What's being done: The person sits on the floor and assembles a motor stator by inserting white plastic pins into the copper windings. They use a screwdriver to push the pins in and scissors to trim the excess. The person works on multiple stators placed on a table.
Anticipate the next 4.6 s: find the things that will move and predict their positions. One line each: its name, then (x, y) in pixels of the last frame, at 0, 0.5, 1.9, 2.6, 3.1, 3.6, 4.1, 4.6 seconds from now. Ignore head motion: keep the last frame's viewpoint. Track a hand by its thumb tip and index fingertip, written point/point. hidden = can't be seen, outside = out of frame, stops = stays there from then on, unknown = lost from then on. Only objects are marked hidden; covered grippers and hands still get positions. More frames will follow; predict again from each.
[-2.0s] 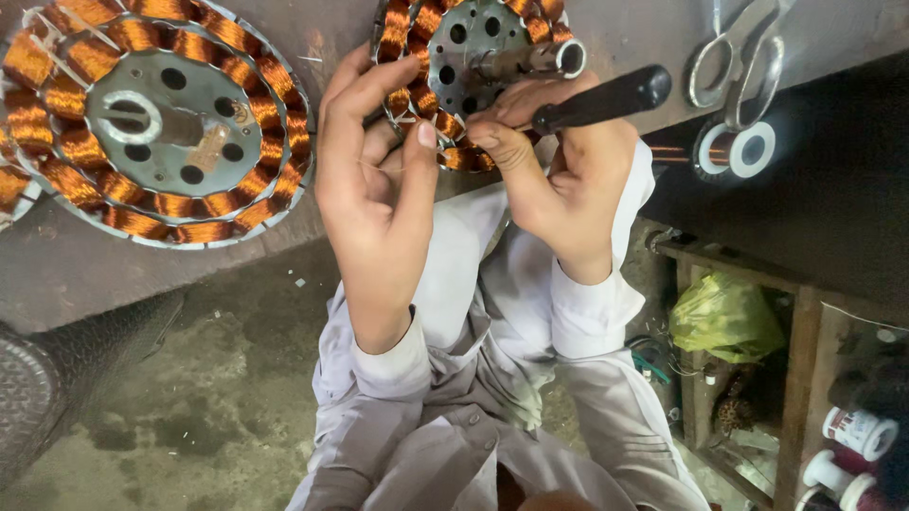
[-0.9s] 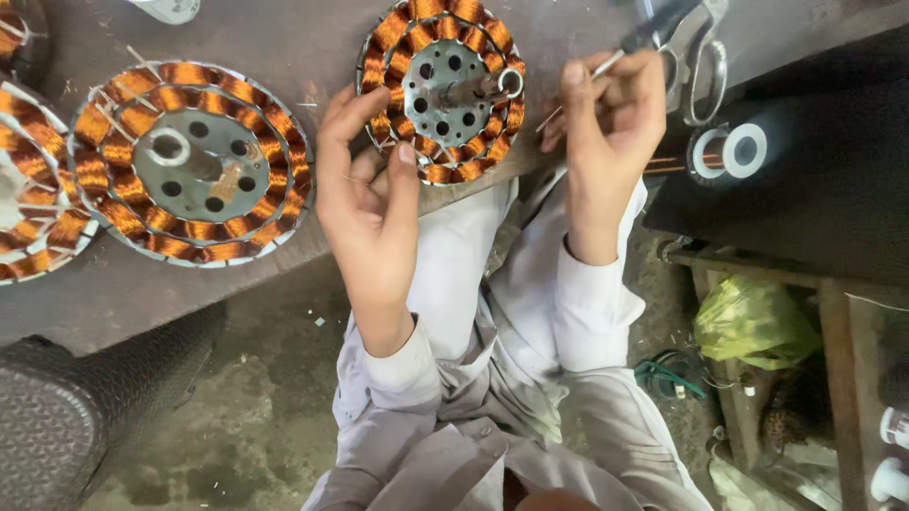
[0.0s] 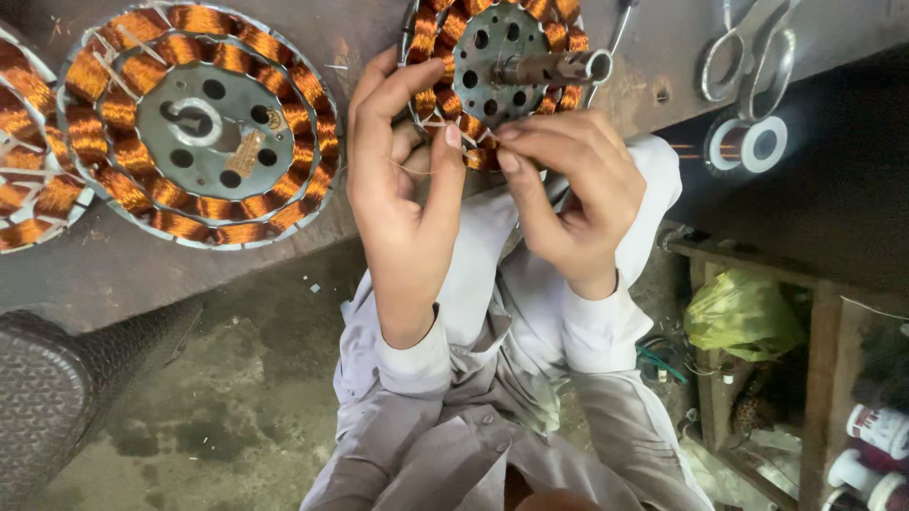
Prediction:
left hand: (450, 131)/(428, 86) (451, 132)/(431, 82) (452, 141)/(428, 91) (465, 131)/(420, 96) (459, 126)/(412, 88) (458, 126)/(410, 85) (458, 127)/(423, 79) (486, 205)/(481, 187)
right hand: (504, 148)/(516, 136) (507, 140)/(526, 133) (504, 147)/(508, 146) (511, 127)/(528, 117) (510, 140)/(514, 126) (510, 136)/(520, 125) (479, 171)/(511, 132) (555, 140)/(557, 134)

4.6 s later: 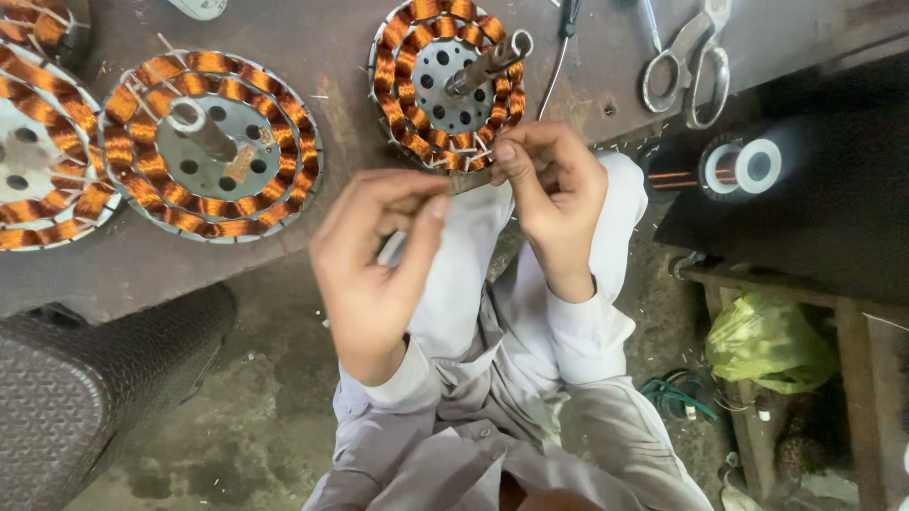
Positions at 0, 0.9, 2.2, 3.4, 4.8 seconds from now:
left hand: (435, 199)/(427, 181) (479, 200)/(481, 185) (379, 187)/(375, 188) (381, 173)/(383, 174) (449, 213)/(444, 195)
right hand: (502, 147)/(506, 143) (519, 153)/(509, 156) (446, 183)/(437, 180) (458, 172)/(467, 182) (487, 197)/(506, 175)

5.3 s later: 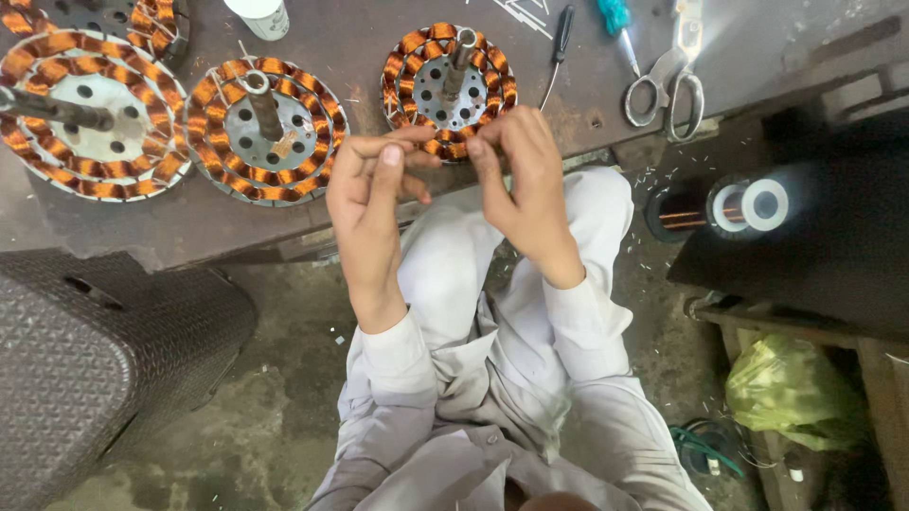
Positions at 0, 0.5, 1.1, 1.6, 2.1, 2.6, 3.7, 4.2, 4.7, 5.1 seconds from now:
left hand: (390, 148)/(401, 151) (394, 150)/(403, 148) (375, 155)/(381, 149) (359, 153)/(366, 144) (482, 204)/(480, 189) (539, 255)/(536, 243) (438, 161)/(437, 159) (450, 157)/(449, 151) (446, 177)/(443, 170) (409, 156)/(418, 154)
right hand: (474, 140)/(483, 146) (498, 113)/(488, 126) (482, 143)/(480, 144) (470, 165)/(471, 166) (459, 195)/(443, 188) (447, 175)/(430, 183) (452, 109)/(461, 105) (436, 126)/(451, 120) (419, 99)/(447, 99) (481, 126)/(495, 142)

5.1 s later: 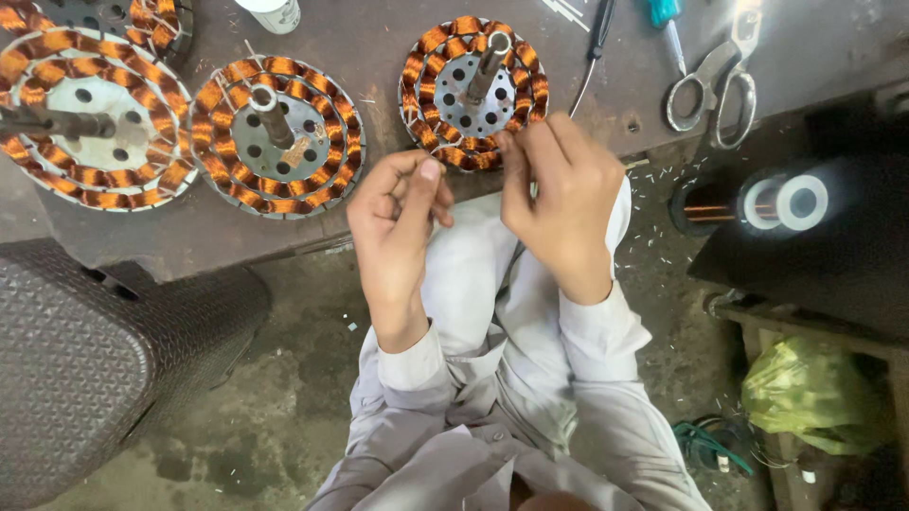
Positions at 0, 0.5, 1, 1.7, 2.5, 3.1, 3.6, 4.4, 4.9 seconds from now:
left hand: (430, 166)/(439, 162) (470, 151)/(471, 144) (480, 191)/(471, 163) (469, 171)/(475, 160) (468, 183)/(456, 155) (478, 176)/(481, 161) (478, 202)/(468, 186) (486, 191)/(486, 171) (469, 182)/(459, 163)
right hand: (510, 136)/(525, 155) (484, 175)/(482, 189) (477, 151)/(473, 150) (471, 174)/(465, 189) (518, 151)/(514, 161) (471, 183)/(462, 184) (509, 157)/(509, 168) (514, 164)/(505, 168) (518, 166)/(516, 172)

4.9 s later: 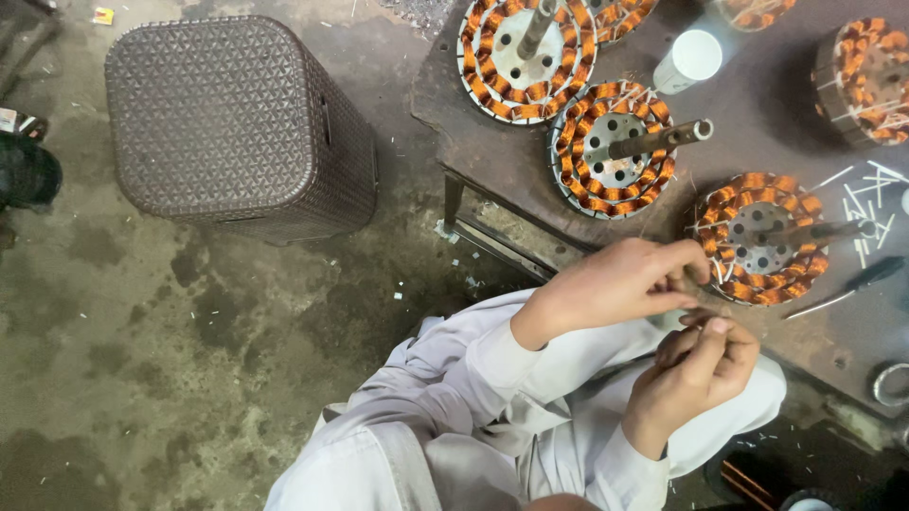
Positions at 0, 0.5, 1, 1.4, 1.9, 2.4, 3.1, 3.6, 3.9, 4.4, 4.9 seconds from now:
left hand: (690, 305)/(692, 286) (706, 321)/(706, 308) (691, 327)/(692, 310) (699, 307)/(703, 296) (689, 327)/(690, 313) (697, 297)/(699, 295) (688, 334)/(687, 320) (710, 320)/(711, 295) (703, 302)/(701, 289) (695, 329)/(699, 315) (662, 385)/(684, 372)
right hand: (723, 325)/(714, 327) (692, 308)/(681, 303) (722, 320)/(715, 325) (689, 325)/(679, 325) (710, 320)/(706, 309) (725, 331)/(719, 338) (712, 323)/(698, 315) (711, 326)/(694, 331) (689, 325)/(678, 326) (710, 330)/(683, 323) (710, 324)/(689, 324)

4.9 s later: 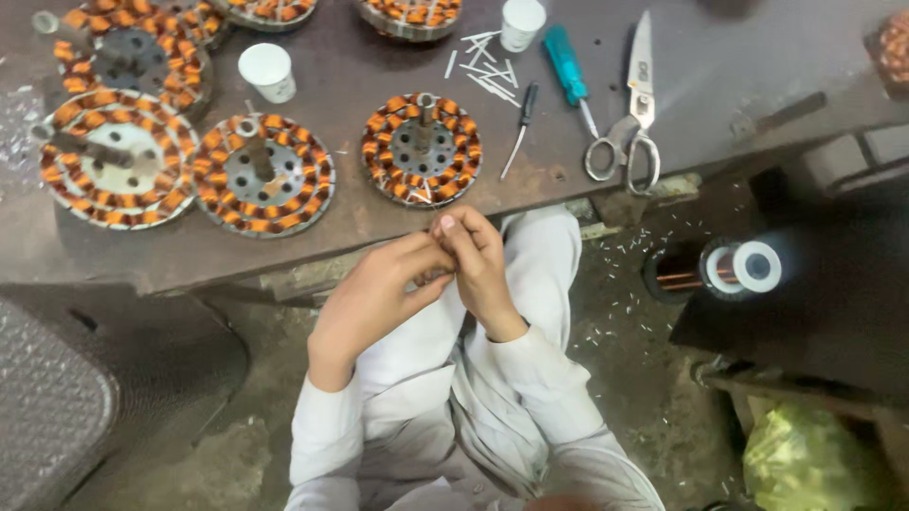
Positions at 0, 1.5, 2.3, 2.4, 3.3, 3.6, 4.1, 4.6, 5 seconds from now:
large metal scissors: (635, 122) (635, 122) (635, 122) (635, 122) (635, 122) (635, 122) (635, 122) (625, 157) (594, 199)
left hand: (444, 287)/(447, 265) (429, 207)/(426, 189) (429, 203)/(434, 195) (429, 204)/(433, 195) (434, 198)/(434, 185) (449, 199)/(442, 184) (446, 195)/(440, 187) stops
right hand: (449, 216)/(440, 228) (455, 238)/(446, 212) (456, 171)/(463, 160) (452, 185)/(458, 173) (452, 197)/(460, 188) (456, 187)/(470, 184) (554, 133)/(561, 137) (608, 182)/(640, 170) (576, 249)/(590, 244)

